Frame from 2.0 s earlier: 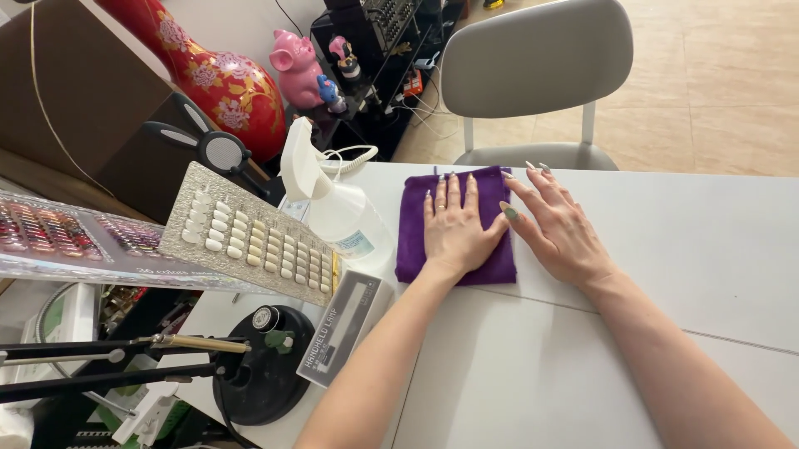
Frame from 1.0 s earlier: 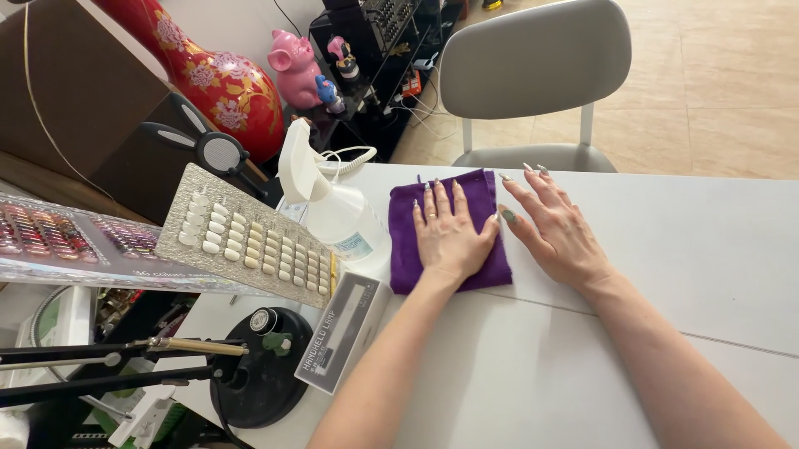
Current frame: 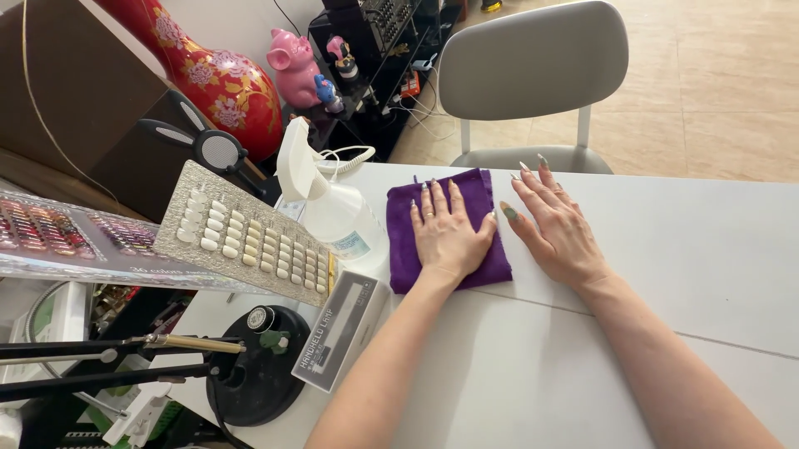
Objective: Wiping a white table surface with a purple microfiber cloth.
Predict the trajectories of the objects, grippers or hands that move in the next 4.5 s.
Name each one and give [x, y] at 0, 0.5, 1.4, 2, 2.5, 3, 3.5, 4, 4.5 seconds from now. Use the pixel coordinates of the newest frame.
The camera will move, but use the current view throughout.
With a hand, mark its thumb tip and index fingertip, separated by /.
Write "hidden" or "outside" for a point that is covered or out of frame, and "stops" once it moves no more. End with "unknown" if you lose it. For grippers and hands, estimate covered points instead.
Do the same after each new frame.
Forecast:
purple microfiber cloth: [446, 232] [440, 229] [467, 245] [449, 230] [451, 229] [450, 234] [462, 242] [471, 256] [465, 247]
left hand: [492, 217]/[446, 181] [485, 214]/[442, 179] [520, 236]/[478, 189] [496, 216]/[451, 179] [498, 215]/[453, 178] [498, 218]/[464, 179] [516, 229]/[481, 187] [526, 245]/[485, 197] [517, 233]/[474, 190]

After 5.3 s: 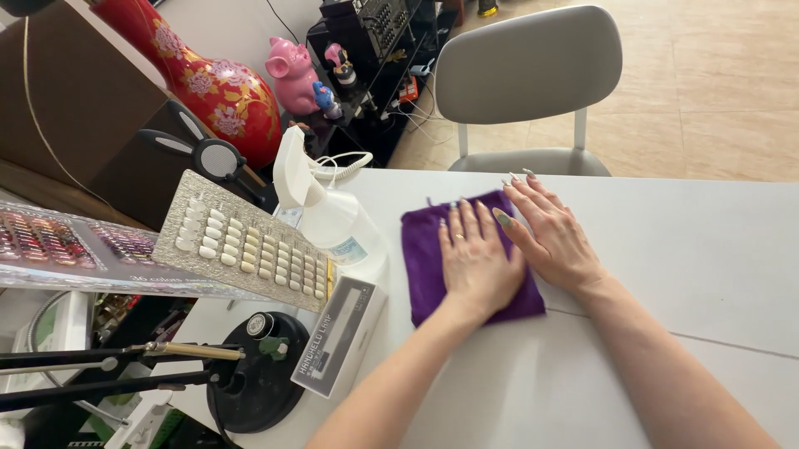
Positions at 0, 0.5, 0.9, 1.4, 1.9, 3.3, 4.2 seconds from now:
purple microfiber cloth: [468, 257] [473, 261] [456, 238] [452, 236] [466, 231] [470, 250] [476, 258]
left hand: [518, 243]/[477, 202] [522, 248]/[480, 204] [502, 217]/[460, 186] [498, 213]/[454, 183] [507, 213]/[470, 179] [522, 236]/[481, 192] [531, 247]/[492, 199]

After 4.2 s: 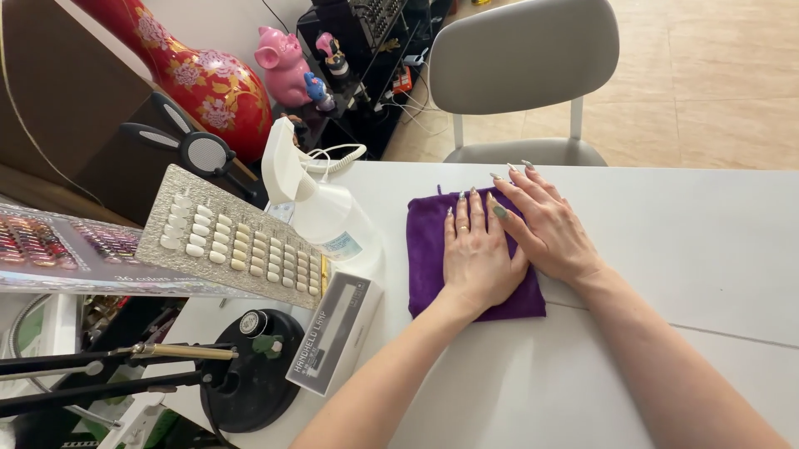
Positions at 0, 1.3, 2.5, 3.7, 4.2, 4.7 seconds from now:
purple microfiber cloth: [472, 254] [461, 223] [471, 223] [456, 254] [447, 246] [441, 229]
left hand: [527, 242]/[487, 194] [509, 208]/[469, 168] [516, 213]/[482, 168] [507, 244]/[468, 197] [497, 234]/[457, 191] [489, 213]/[448, 174]

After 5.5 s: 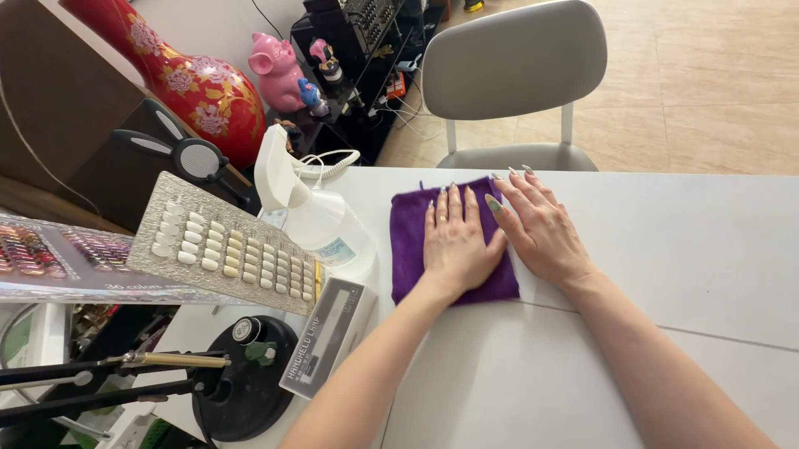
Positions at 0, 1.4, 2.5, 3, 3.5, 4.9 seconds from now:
purple microfiber cloth: [451, 242] [444, 236] [454, 256] [454, 256] [455, 251] [443, 225]
left hand: [505, 230]/[465, 186] [494, 225]/[456, 183] [508, 248]/[470, 200] [507, 248]/[467, 200] [510, 242]/[470, 196] [494, 212]/[455, 173]

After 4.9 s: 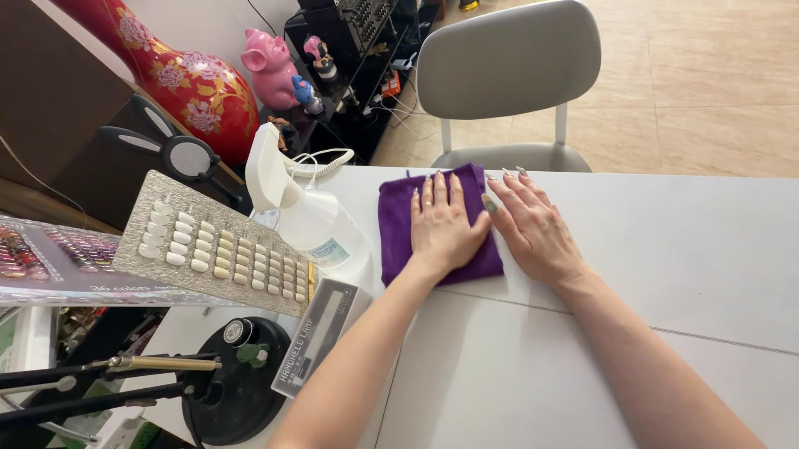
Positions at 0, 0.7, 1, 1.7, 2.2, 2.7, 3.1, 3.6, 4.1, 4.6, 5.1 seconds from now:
purple microfiber cloth: [437, 226] [430, 217] [442, 244] [445, 240] [440, 243] [437, 232] [435, 223] [436, 221] [437, 220] [443, 221] [443, 224]
left hand: [488, 213]/[449, 174] [480, 203]/[440, 167] [492, 234]/[453, 191] [497, 227]/[456, 185] [492, 232]/[452, 187] [487, 217]/[445, 178] [486, 207]/[443, 171] [486, 207]/[442, 170] [486, 205]/[444, 168] [490, 205]/[451, 169] [492, 209]/[454, 172]

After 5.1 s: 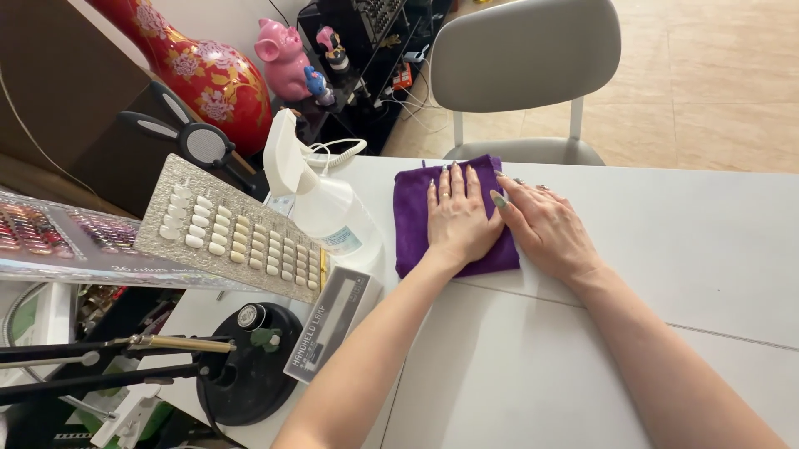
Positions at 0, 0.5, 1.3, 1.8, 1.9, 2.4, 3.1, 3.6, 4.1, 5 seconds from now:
purple microfiber cloth: [453, 217] [452, 218] [454, 242] [455, 238] [454, 235] [457, 240] [455, 218] [456, 219] [458, 217] [463, 225]
left hand: [503, 202]/[465, 165] [499, 204]/[463, 166] [507, 234]/[469, 186] [508, 227]/[469, 184] [507, 221]/[468, 179] [511, 231]/[473, 185] [504, 204]/[467, 167] [503, 205]/[466, 168] [508, 205]/[469, 168] [516, 215]/[479, 172]

